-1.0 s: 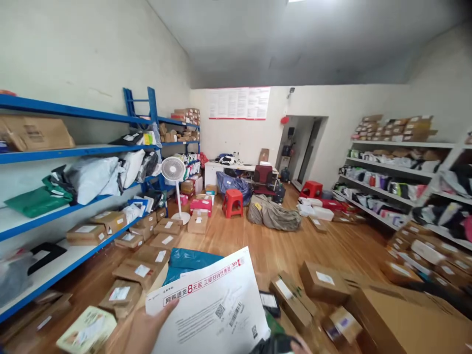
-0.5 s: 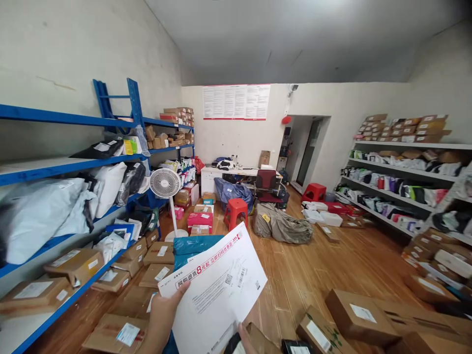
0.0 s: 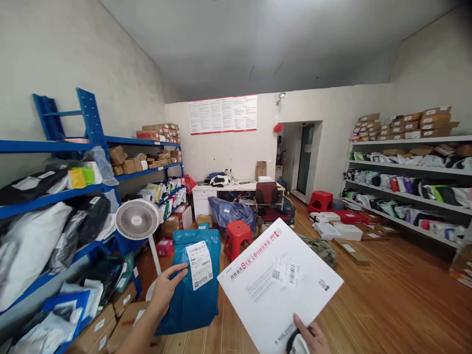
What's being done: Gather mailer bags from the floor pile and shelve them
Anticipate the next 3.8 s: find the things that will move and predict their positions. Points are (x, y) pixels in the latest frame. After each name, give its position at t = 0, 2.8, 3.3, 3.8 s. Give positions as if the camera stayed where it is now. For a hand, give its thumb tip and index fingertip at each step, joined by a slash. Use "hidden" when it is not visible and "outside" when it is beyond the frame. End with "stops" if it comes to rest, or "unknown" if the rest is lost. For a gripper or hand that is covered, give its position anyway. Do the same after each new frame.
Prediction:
white document envelope with red print: (280, 285) (397, 195) (415, 191) (440, 190)
teal mailer bag with white label: (190, 280) (402, 200) (425, 194) (460, 195)
left hand: (188, 267)/(187, 263) (397, 195)/(395, 198) (420, 192)/(419, 192) (442, 187)/(440, 189)
right hand: (291, 312)/(290, 312) (395, 208)/(405, 206) (427, 202)/(428, 199) (465, 198)/(463, 197)

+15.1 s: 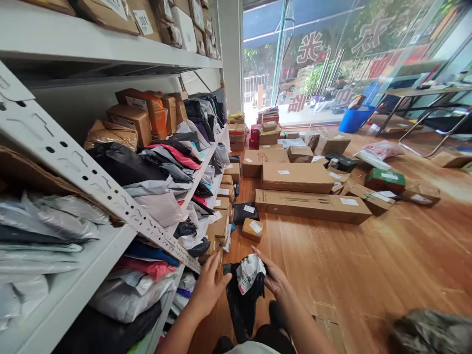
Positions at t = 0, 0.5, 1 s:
black mailer bag with white label: hidden (268, 243) (209, 273)
left hand: (227, 271)/(222, 255) (261, 238)/(252, 232) (182, 262)/(180, 253)

